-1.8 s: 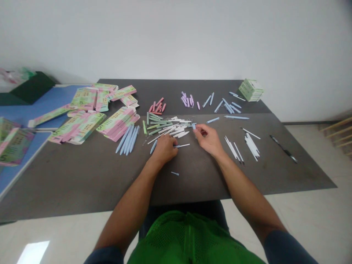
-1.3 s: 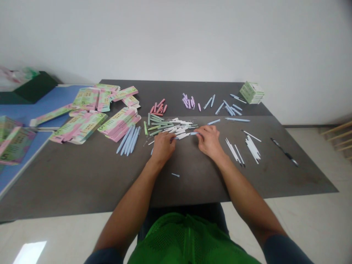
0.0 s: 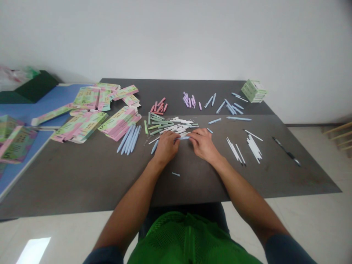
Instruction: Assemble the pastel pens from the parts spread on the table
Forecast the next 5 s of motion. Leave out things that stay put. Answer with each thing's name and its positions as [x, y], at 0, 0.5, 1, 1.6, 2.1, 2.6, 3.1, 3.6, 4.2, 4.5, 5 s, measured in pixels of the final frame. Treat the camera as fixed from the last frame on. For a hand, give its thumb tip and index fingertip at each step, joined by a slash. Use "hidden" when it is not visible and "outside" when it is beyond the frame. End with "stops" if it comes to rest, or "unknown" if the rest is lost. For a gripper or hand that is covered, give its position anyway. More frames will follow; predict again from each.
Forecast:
left hand: [179, 140]/[181, 138] [179, 140]/[182, 139] [179, 142]/[185, 140] [178, 143]/[183, 136] [178, 143]/[182, 137] [180, 141]/[181, 139] [179, 138]/[180, 139] [179, 142]/[183, 140] [189, 150]/[191, 155] stops
right hand: [191, 139]/[185, 136] [190, 140]/[185, 137] [189, 144]/[189, 142] [188, 143]/[187, 143] [188, 142]/[186, 143] [190, 140]/[189, 140] [190, 139]/[188, 141] [193, 135]/[193, 130] [195, 129]/[195, 124] stops

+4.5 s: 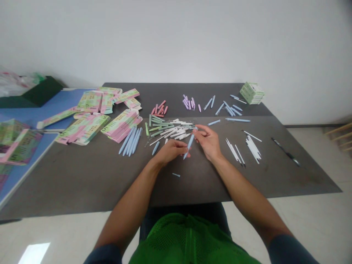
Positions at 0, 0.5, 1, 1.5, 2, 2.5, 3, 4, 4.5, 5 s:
light blue pen: [190, 142] [190, 143] [188, 136] [165, 141] [143, 146] [119, 151] hidden hidden hidden hidden
left hand: [188, 151]/[190, 155] [189, 151]/[191, 155] [183, 148]/[183, 149] [157, 144]/[159, 136] [130, 146]/[131, 144] [137, 142]/[137, 140] [173, 131]/[172, 129] [216, 115]/[215, 115] [214, 114]/[214, 114] [209, 112]/[210, 114]
right hand: [194, 130]/[195, 126] [194, 131]/[194, 126] [189, 132]/[190, 127] [170, 141]/[165, 141] [147, 147]/[143, 144] [151, 144]/[148, 141] [182, 133]/[180, 131] [235, 112]/[232, 112] [232, 114]/[231, 113] [223, 115]/[220, 116]

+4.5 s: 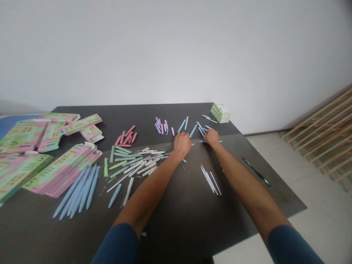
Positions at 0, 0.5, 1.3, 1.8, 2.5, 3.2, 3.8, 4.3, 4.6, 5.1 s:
light blue pen upper barrel: hidden hidden hidden [186, 137] [178, 153] [179, 149] [169, 163] [152, 190] [153, 187] [152, 182]
light blue pen lower barrel: hidden hidden hidden hidden [211, 135] [206, 131] [179, 149] [163, 180] [157, 188] hidden
left hand: [188, 140]/[188, 139] [182, 140]/[184, 141] [185, 141]/[187, 142] [185, 138]/[184, 132] [176, 144]/[175, 140] [177, 141]/[174, 138] [171, 153]/[167, 147] [154, 180]/[150, 170] [154, 177]/[149, 172] [148, 174]/[145, 170]
right hand: [207, 137]/[205, 135] [197, 141]/[194, 141] [201, 135]/[201, 134] [190, 142]/[188, 143] [197, 137]/[196, 135] [209, 131]/[209, 130] [181, 149]/[179, 149] [168, 180]/[166, 179] [160, 190]/[157, 183] [157, 189]/[157, 186]

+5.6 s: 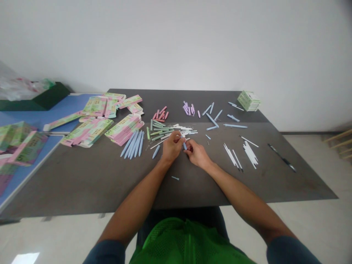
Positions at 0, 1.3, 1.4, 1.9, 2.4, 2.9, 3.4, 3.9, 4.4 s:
light blue pen upper barrel: [184, 146] [177, 141] [178, 141] [179, 144] [181, 146] [183, 149] [182, 149] [184, 146] [187, 144]
white pen refill: hidden hidden [193, 132] [192, 130] [191, 143] [198, 134] [198, 136] [196, 136] [194, 136]
left hand: [184, 139]/[182, 138] [183, 141]/[182, 138] [183, 141]/[182, 137] [186, 143]/[187, 141] [180, 136]/[181, 140] [186, 149]/[187, 150] [184, 149]/[186, 146] [190, 146]/[191, 149] [189, 144]/[190, 148]
right hand: [186, 151]/[186, 148] [200, 137]/[193, 133] [201, 138]/[194, 133] [189, 138]/[191, 140] [196, 146]/[192, 147] [201, 141]/[199, 142] [193, 139]/[194, 142] [195, 136]/[192, 138] [189, 138]/[191, 141]

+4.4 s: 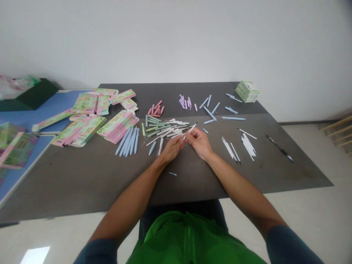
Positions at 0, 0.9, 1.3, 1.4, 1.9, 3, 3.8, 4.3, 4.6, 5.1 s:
light blue pen upper barrel: [183, 139] [183, 143] [182, 146] [182, 146] [178, 136] [180, 138] [176, 141] [173, 143] stops
white pen refill: [191, 131] [189, 130] [187, 136] [186, 139] [183, 151] [193, 143] [199, 146] hidden hidden hidden
left hand: [186, 139]/[187, 143] [187, 141]/[188, 140] [188, 141]/[188, 139] [188, 140]/[188, 139] [177, 132]/[177, 130] [182, 140]/[182, 134] [175, 134]/[173, 129] [173, 147]/[174, 142] [175, 151]/[174, 152] [177, 146]/[179, 149]
right hand: [185, 133]/[187, 136] [185, 134]/[184, 136] [187, 132]/[184, 132] [187, 132]/[185, 133] [184, 138]/[182, 137] [191, 139]/[188, 137] [191, 133]/[191, 138] [192, 140]/[191, 141] stops

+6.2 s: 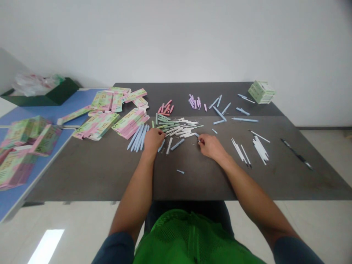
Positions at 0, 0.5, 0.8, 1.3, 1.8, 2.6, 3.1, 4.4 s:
small blue pen plunger: [180, 172] [180, 172] [180, 172] [179, 167] [191, 141] [193, 135] stops
left hand: [163, 134]/[163, 135] [165, 135]/[165, 137] [170, 132]/[172, 131] [180, 135]/[182, 134] [183, 134]/[186, 134] [188, 138]/[186, 134] stops
right hand: [199, 143]/[198, 142] [199, 144]/[198, 143] [196, 144]/[195, 144] [181, 170]/[182, 168] [193, 142]/[192, 143] [194, 137]/[194, 135] stops

